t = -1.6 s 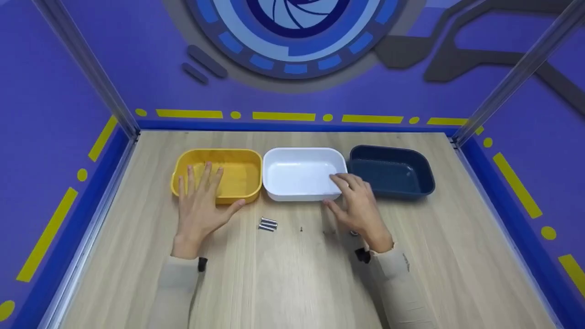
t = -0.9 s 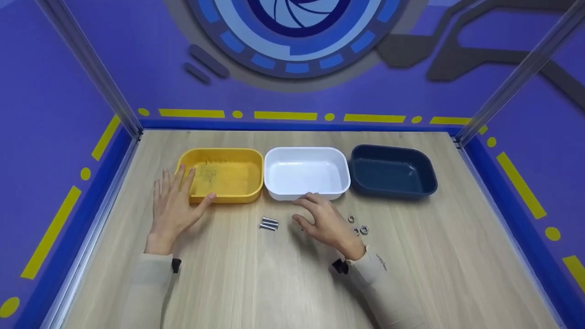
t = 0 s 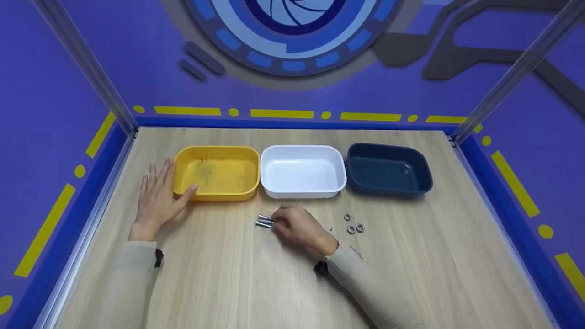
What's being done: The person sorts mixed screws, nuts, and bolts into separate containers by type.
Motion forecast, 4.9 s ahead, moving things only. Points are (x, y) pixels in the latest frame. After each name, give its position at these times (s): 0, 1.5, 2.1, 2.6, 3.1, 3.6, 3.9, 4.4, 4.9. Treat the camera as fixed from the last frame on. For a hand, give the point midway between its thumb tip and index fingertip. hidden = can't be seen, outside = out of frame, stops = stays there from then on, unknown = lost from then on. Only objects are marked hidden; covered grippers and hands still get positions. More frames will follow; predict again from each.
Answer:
silver bolt: (264, 220) (272, 224) (267, 217) (256, 201) (240, 184) (225, 173) (220, 167) stops
right hand: (276, 227) (279, 229) (278, 222) (265, 206) (249, 188) (234, 178) (229, 171) (228, 168) (228, 166)

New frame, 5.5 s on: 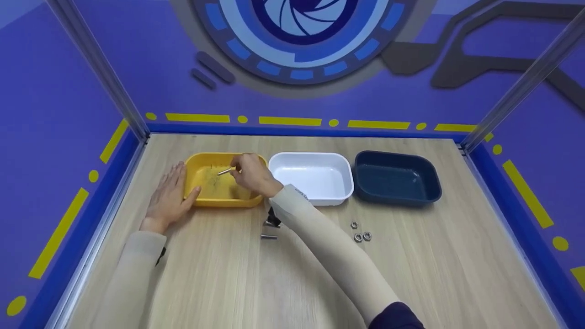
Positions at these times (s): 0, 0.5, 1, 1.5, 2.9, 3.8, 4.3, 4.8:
right hand: (235, 173) (239, 180) (247, 191) (255, 202) (274, 240) stops

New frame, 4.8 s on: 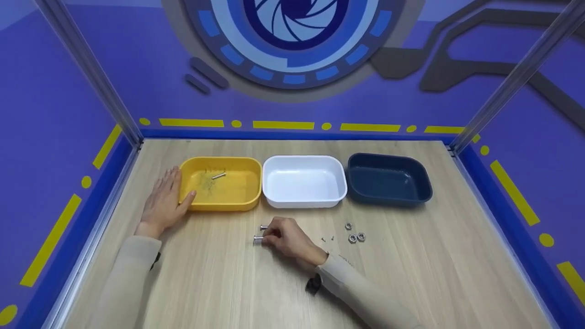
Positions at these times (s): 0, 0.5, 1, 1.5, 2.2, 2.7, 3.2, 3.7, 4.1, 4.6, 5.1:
silver bolt: (261, 238) (252, 226) (239, 217) (233, 207) (222, 185) (220, 170) (220, 167) (226, 178) stops
right hand: (267, 242) (258, 230) (245, 221) (239, 211) (228, 189) (227, 176) (227, 172) (228, 170) (230, 175) (241, 187) (252, 202)

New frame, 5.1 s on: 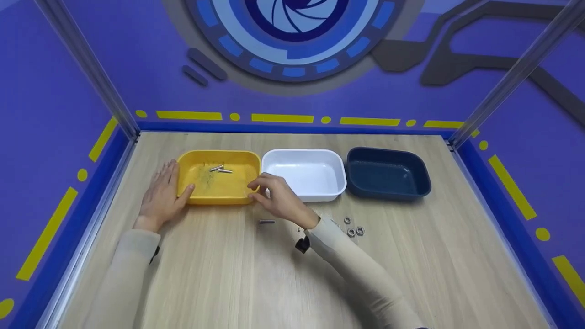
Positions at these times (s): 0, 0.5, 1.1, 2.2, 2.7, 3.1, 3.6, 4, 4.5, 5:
silver bolt: (266, 221) (266, 221) (266, 221) (265, 221) (265, 221) (263, 221) (259, 223) (253, 219) (243, 209) (234, 194)
right hand: (251, 196) (259, 208) (266, 218) (272, 225) (271, 224) (270, 224) (265, 225) (260, 221) (250, 212) (242, 197)

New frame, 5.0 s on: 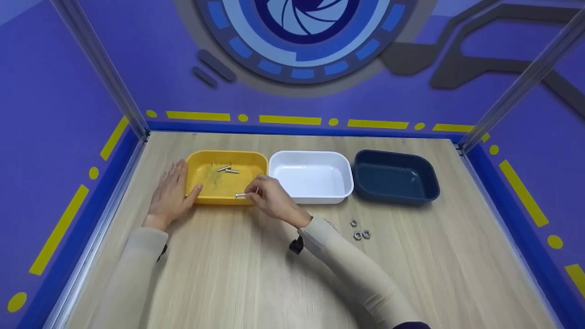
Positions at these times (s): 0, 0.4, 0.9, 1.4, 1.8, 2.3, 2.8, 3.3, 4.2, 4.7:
silver bolt: (242, 195) (235, 184) (228, 170) (228, 166) (247, 194) (247, 194) (247, 194) (247, 194) (247, 194) hidden
right hand: (250, 198) (243, 188) (237, 175) (237, 173) (239, 172) (245, 171) (265, 169) (291, 176) (307, 204) (307, 218)

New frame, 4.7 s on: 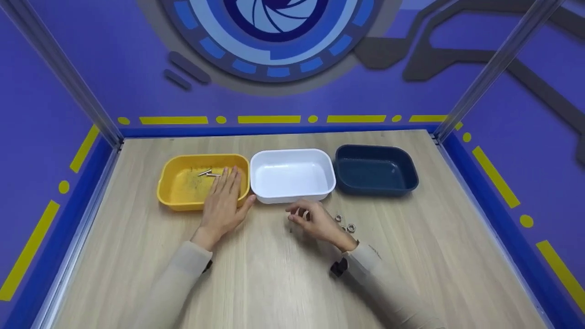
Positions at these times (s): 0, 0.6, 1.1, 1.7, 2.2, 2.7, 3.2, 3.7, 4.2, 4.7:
small dark screw: (291, 230) (291, 230) (288, 231) (287, 232) (282, 229) (278, 215) (276, 196) (273, 178) (274, 164) (275, 162)
left hand: (251, 187) (264, 182) (265, 180) unknown
right hand: (291, 217) (291, 229) (291, 235) (290, 234) (287, 229) (283, 214) (280, 199) (277, 181) (278, 167) (279, 162)

